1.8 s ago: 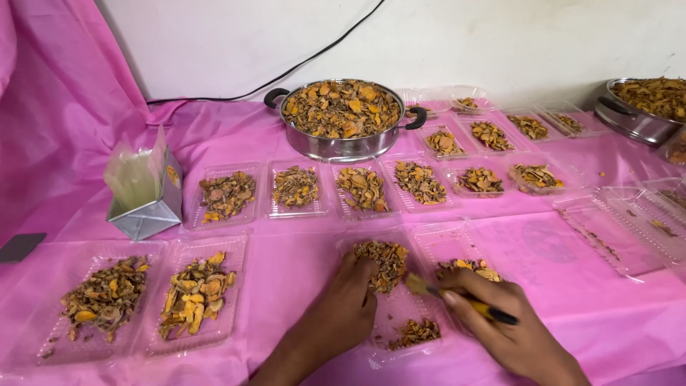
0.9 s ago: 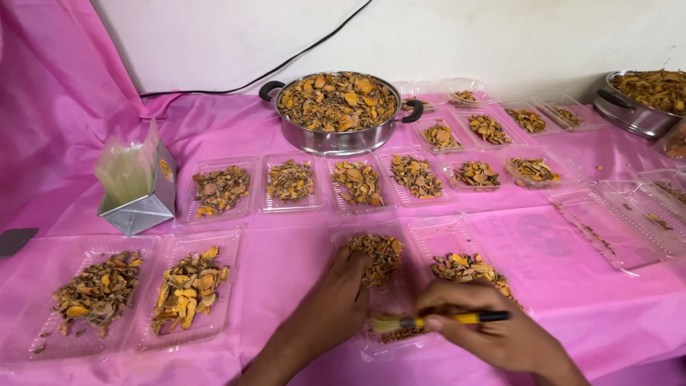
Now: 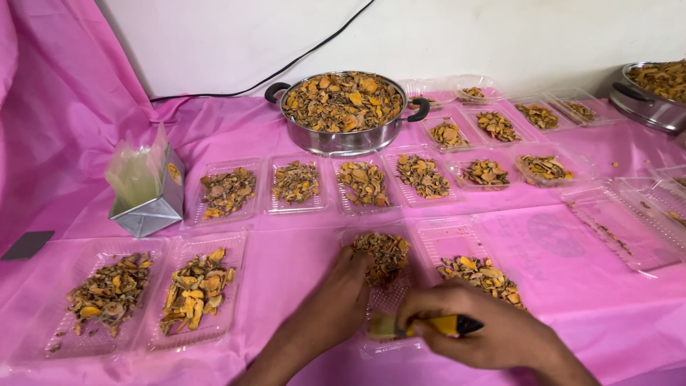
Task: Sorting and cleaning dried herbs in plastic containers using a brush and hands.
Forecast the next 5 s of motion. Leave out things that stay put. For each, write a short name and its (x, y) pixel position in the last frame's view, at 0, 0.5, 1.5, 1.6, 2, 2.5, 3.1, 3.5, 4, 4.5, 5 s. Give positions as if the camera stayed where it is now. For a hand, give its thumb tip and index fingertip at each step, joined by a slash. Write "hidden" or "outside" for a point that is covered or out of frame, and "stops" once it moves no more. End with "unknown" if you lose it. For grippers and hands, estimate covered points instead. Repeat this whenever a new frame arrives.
yellow-handled paintbrush: (426, 326) (464, 305) (502, 311) (504, 313) (499, 321) (469, 309) (458, 314) stops
left hand: (356, 286)/(370, 279) (359, 280)/(368, 286) (420, 310)/(411, 320) (416, 307)/(415, 311) (389, 324)/(435, 315) (399, 325)/(404, 320) (399, 330)/(408, 328) (397, 328)/(392, 337) (396, 327)/(406, 329) (395, 324)/(400, 331) (425, 335)/(407, 330)
right hand: (411, 328)/(400, 335) (454, 304)/(439, 314) (512, 302)/(488, 300) (499, 306)/(480, 301) (499, 317)/(478, 303) (450, 336)/(445, 309) (442, 345)/(438, 315) (447, 345)/(438, 314) (444, 343)/(437, 316) (443, 342)/(437, 317) (439, 341)/(435, 322)

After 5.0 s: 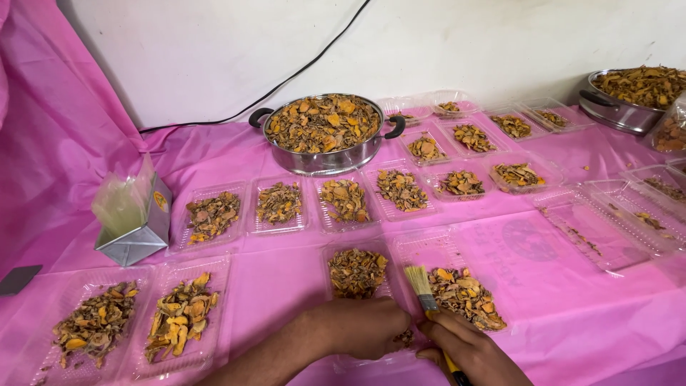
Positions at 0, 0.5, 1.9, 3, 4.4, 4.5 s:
yellow-handled paintbrush: (437, 326) (440, 327) (435, 331) (438, 336) (461, 361) (446, 364)
left hand: (406, 346)/(389, 342) (406, 343)/(394, 340) (414, 339)/(400, 331) (407, 336)/(392, 338) (390, 316)/(373, 325) (389, 316)/(373, 328)
right hand: (419, 351)/(415, 332) (422, 351)/(414, 319) (419, 357)/(409, 325) (432, 366)/(418, 330) (460, 383)/(461, 346) outside/(456, 359)

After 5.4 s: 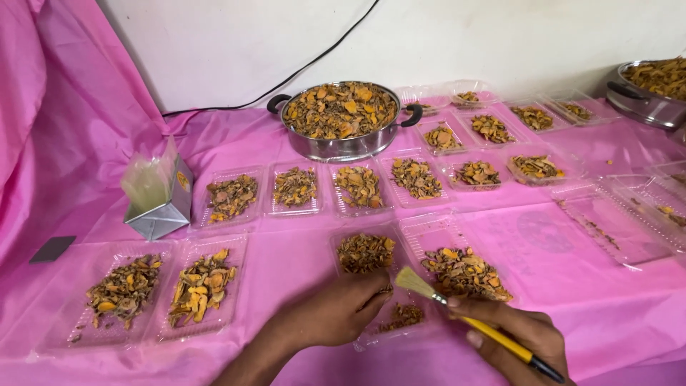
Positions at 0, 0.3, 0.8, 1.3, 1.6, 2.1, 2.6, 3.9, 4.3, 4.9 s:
yellow-handled paintbrush: (475, 323) (465, 329) (469, 336) (447, 334) (433, 335) (455, 332) (463, 331) (482, 325) (437, 319) (391, 283)
left hand: (385, 298)/(372, 305) (391, 300)/(378, 307) (400, 308)/(393, 308) (390, 295)/(382, 298) (382, 278)/(383, 285) (372, 254)/(369, 260) (311, 237)/(329, 229) (377, 278)/(380, 280) (358, 283)/(362, 277) (354, 287)/(359, 274)
right hand: (467, 336)/(454, 307) (463, 341)/(443, 318) (465, 340)/(446, 322) (442, 352)/(447, 343) (424, 350)/(433, 325) (451, 347)/(450, 315) (458, 345)/(462, 319) (475, 338)/(464, 307) (437, 324)/(415, 309) (385, 296)/(408, 300)

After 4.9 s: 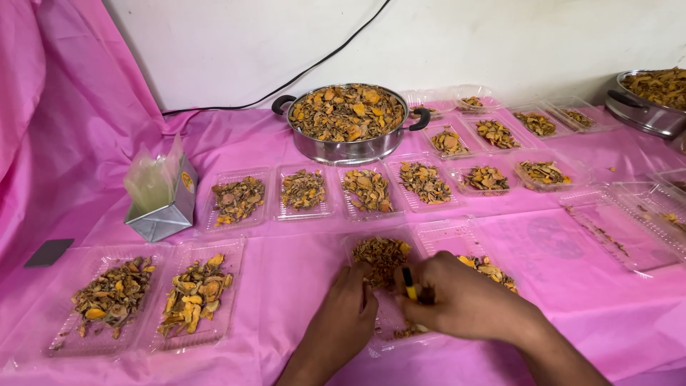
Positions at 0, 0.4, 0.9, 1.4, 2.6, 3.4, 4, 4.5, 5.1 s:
yellow-handled paintbrush: (413, 292) (423, 272) (399, 283) (425, 256) (427, 279) (467, 285) (460, 285) (458, 297) (483, 264)
clear zip bag: hidden hidden hidden hidden hidden hidden hidden (171, 154) (188, 138)
left hand: (369, 294)/(374, 281) (369, 295)/(373, 272) (367, 281)/(372, 283) (366, 288)/(374, 276) (369, 286)/(369, 264) (366, 281)/(368, 258) (323, 264)/(318, 239) (176, 168)/(156, 165) (163, 126)/(160, 148)
right hand: (406, 305)/(431, 309) (405, 271)/(410, 292) (378, 283)/(390, 309) (407, 249)/(421, 278) (411, 279)/(415, 300) (459, 292)/(460, 285) (488, 287)/(465, 275) (476, 306)/(472, 292) (495, 286)/(489, 273)

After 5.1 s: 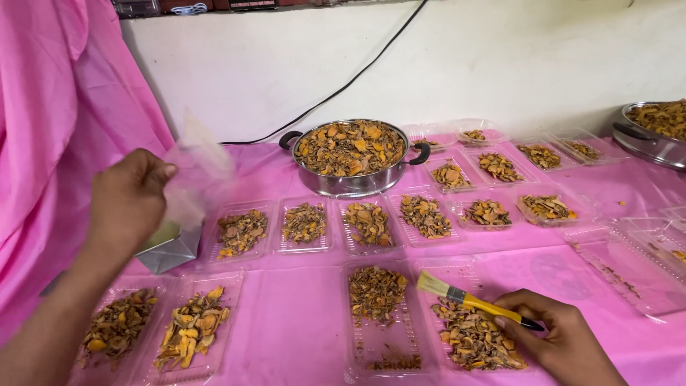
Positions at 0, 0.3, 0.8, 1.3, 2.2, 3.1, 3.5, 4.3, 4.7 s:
clear zip bag: (195, 177) (311, 221) (364, 339) (339, 327) (318, 320) (356, 338) (356, 359) (320, 320) (310, 320)
left hand: (172, 167)/(168, 186) (259, 236)/(233, 264) (354, 366)/(369, 351) (376, 344)/(384, 370) (384, 340)/(368, 365) (290, 332)/(303, 335) (285, 351)/(300, 353) outside/(349, 257) (380, 382)/(350, 266)
right hand: (496, 326)/(489, 312) (496, 318)/(489, 289) (369, 370)/(367, 348) (373, 362)/(377, 334) (390, 342)/(391, 333) (434, 345)/(379, 313) (435, 363)/(387, 321) (379, 319)/(353, 309) (373, 306)/(349, 293)

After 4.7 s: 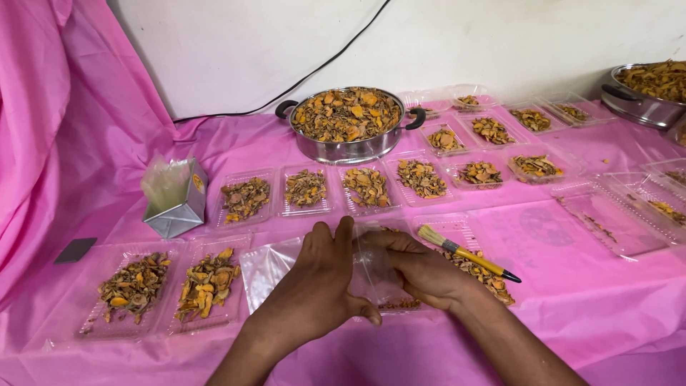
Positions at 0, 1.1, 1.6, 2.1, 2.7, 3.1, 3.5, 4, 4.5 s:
clear zip bag: (316, 270) (325, 267) (317, 272) (316, 269) (317, 261) (313, 249) (314, 245) (318, 247) (327, 249)
handful of dried herb pieces: hidden hidden (373, 244) (373, 243) (375, 238) (376, 238) (377, 237) (383, 231) (388, 222)
left hand: (383, 320)/(352, 220) (370, 271)/(355, 233) (362, 278)/(335, 246) (364, 274)/(335, 243) (359, 261)/(338, 240) (357, 257)/(328, 218) (356, 261)/(329, 217) (373, 267)/(351, 230) (376, 260)/(360, 233)
right hand: (374, 257)/(352, 246) (378, 256)/(365, 236) (373, 269)/(358, 232) (374, 260)/(357, 236) (378, 249)/(360, 239) (381, 249)/(362, 236) (386, 245)/(368, 232) (380, 244)/(381, 248) (379, 236)/(370, 233)

